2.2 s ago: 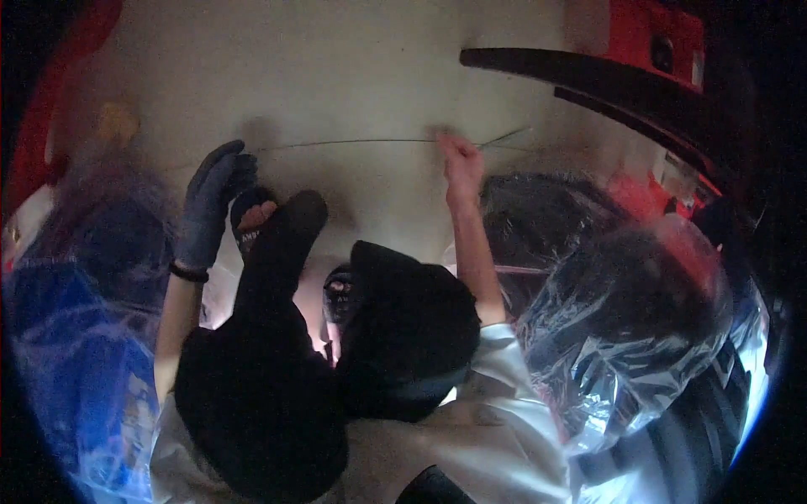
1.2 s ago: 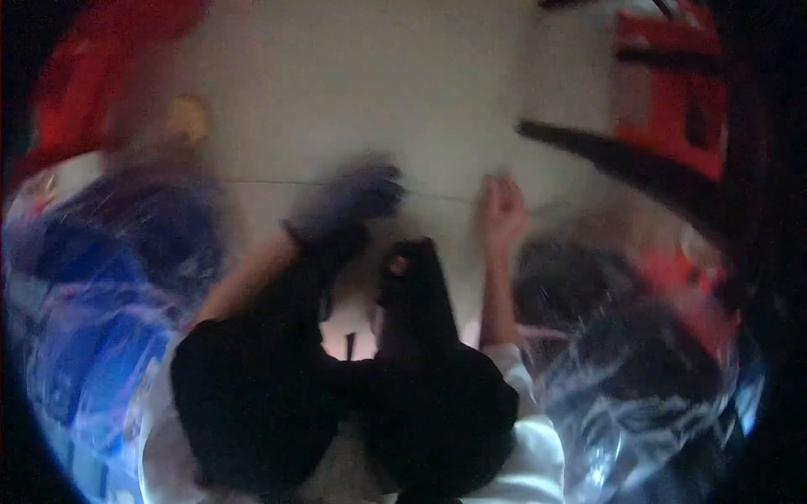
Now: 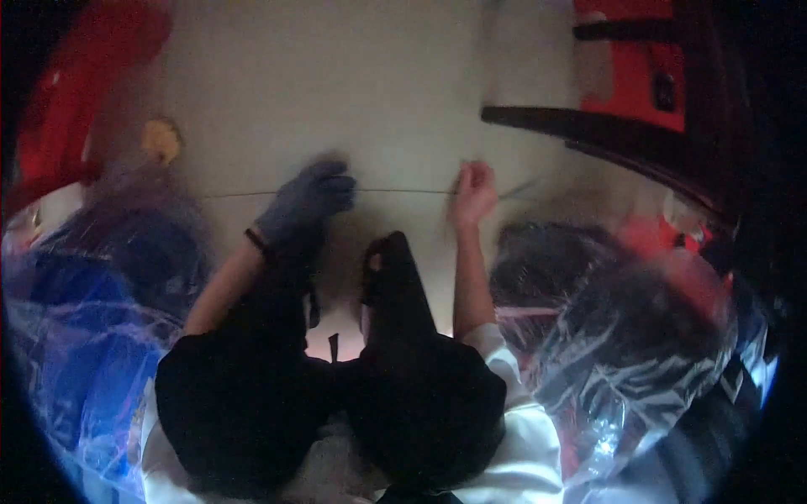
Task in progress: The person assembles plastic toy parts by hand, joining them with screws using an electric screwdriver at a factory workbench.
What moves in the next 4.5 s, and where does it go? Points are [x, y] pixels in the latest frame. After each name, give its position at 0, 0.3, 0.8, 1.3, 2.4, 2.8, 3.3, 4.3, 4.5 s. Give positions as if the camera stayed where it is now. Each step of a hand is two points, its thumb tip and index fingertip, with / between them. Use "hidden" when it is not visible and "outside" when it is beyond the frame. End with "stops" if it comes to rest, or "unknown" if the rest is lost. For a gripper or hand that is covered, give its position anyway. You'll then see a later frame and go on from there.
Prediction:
left hand: [334, 182]/[344, 167] [321, 168]/[340, 165] [318, 169]/[338, 165] [332, 169]/[352, 168] [358, 197]/[366, 182] [345, 210]/[351, 203] [349, 193]/[359, 200] [268, 171]/[280, 185] [265, 170]/[277, 186]
right hand: [465, 166]/[474, 166] [477, 168]/[490, 173] [493, 167]/[500, 178] [442, 161]/[441, 164] [339, 205]/[336, 195] [413, 185]/[414, 173] [270, 59]/[272, 47] [199, 69]/[199, 66] [188, 76]/[187, 74]

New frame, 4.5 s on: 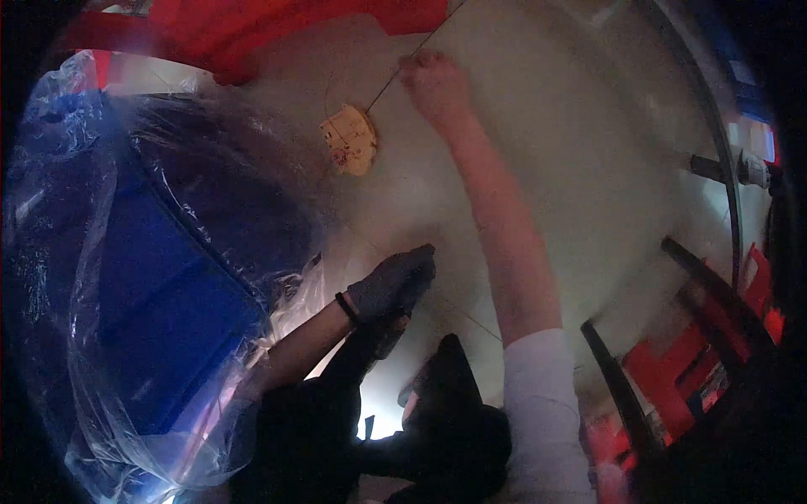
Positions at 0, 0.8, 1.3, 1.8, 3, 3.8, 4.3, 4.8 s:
left hand: [425, 248]/[427, 272] [371, 235]/[388, 236] [451, 230]/[444, 247] [398, 246]/[386, 264] [431, 240]/[419, 261] [436, 239]/[426, 262] [446, 244]/[431, 265] [445, 248]/[430, 266]
right hand: [411, 74]/[410, 69] [376, 125]/[375, 117] [597, 266]/[603, 250] [665, 239]/[679, 223] [631, 255]/[647, 256] [622, 254]/[640, 254] [583, 279]/[603, 272] [519, 300]/[545, 291]

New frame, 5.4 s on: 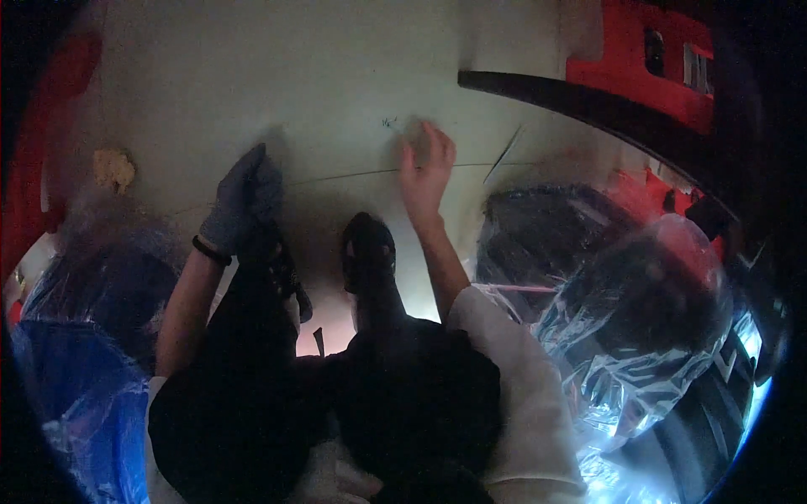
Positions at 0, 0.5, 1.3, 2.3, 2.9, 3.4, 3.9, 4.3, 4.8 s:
bunch of small screws: [390, 122] [388, 121] [388, 124] hidden [324, 164] [324, 169] [319, 171] stops
left hand: [258, 149]/[257, 176] [253, 151]/[252, 177] [292, 158]/[294, 160] [352, 188]/[353, 172] [327, 150]/[336, 161] [322, 150]/[340, 157] [322, 148]/[336, 163] [325, 143]/[336, 162] [319, 156]/[332, 162]
right hand: [407, 149]/[427, 123] [395, 130]/[402, 112] [393, 130]/[395, 120] [377, 160]/[372, 148] [397, 132]/[397, 124] [401, 109]/[419, 98] [396, 116]/[400, 104] [394, 120]/[397, 109] [372, 142]/[375, 130]

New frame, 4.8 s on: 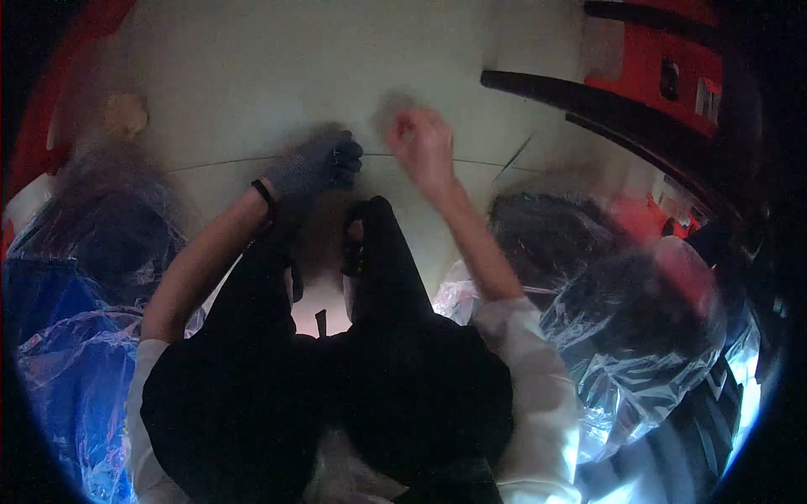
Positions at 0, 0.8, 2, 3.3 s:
right hand: [394, 133]/[398, 123] [429, 115]/[430, 107] [416, 110]/[414, 99] [381, 113]/[381, 99]

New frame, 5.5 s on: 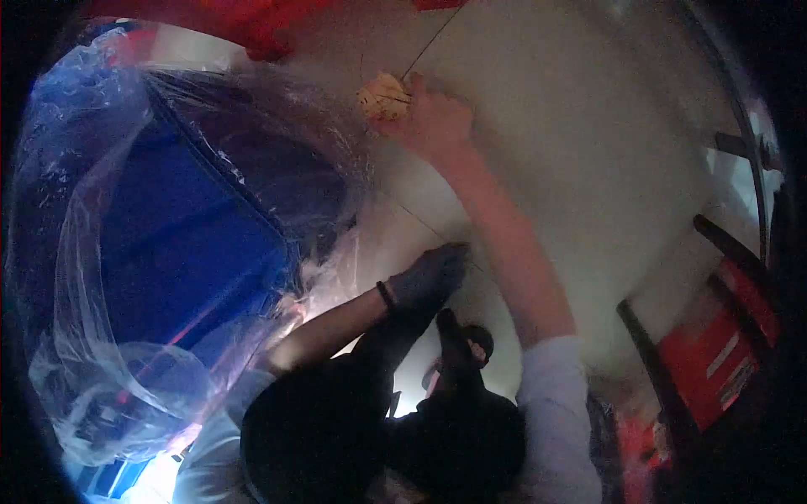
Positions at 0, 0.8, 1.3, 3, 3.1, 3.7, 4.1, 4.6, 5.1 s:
yellow plastic toy part with red wires: [383, 98] [383, 98] [383, 98] [446, 416] [435, 420] [351, 448] outside hidden hidden
thin metal rods: [393, 101] [399, 94] [402, 90] hidden hidden [319, 438] hidden hidden hidden
left hand: [465, 261]/[475, 259] [445, 257]/[447, 256] [440, 253]/[445, 255] [248, 358]/[234, 381] [247, 360]/[234, 383] [250, 369]/[235, 392] [243, 406]/[228, 431] unknown
right hand: [390, 118]/[421, 90] [356, 86]/[368, 78] [347, 90]/[354, 79] [463, 407]/[467, 404] [449, 405]/[453, 403] [324, 431]/[329, 434] outside unknown

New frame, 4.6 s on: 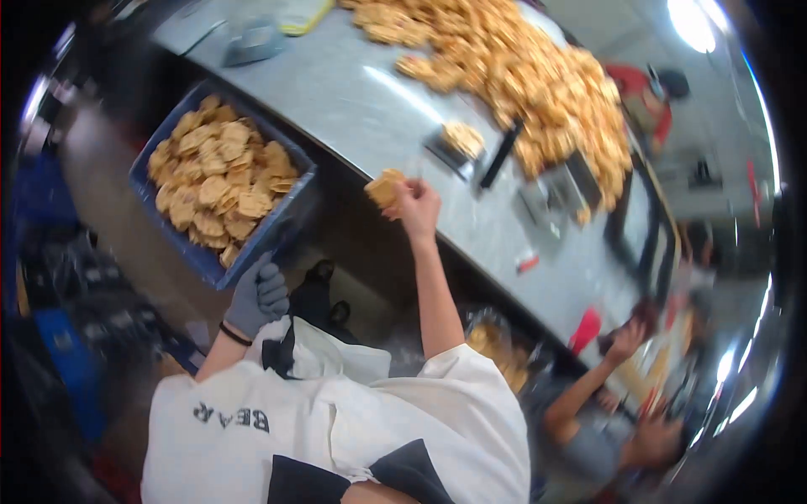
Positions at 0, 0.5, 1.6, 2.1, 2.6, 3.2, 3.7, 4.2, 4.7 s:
yellow plastic toy part with red wires: [385, 189] [386, 89] stops
black smartphone: [584, 180] [584, 180] [577, 239] [527, 264] [507, 248] [522, 237] [608, 201] [587, 186] [587, 186]
thin metal rods: hidden hidden hidden [504, 338] [518, 316] [531, 293] [614, 259] [560, 257] [496, 256]
left hand: [269, 254]/[260, 278] [463, 112]/[444, 122] [600, 152]/[597, 160] [600, 154]/[597, 172] [606, 156]/[604, 178] [441, 116]/[443, 136] [354, 93]/[364, 103] [297, 108]/[304, 120] [337, 92]/[348, 101]
right hand: [395, 185]/[394, 188] [412, 150]/[416, 150] [569, 306]/[553, 303] [509, 331]/[497, 325] [504, 301]/[485, 307] [532, 283]/[516, 294] [614, 245]/[596, 248] [561, 246]/[565, 251] [489, 266]/[491, 245]

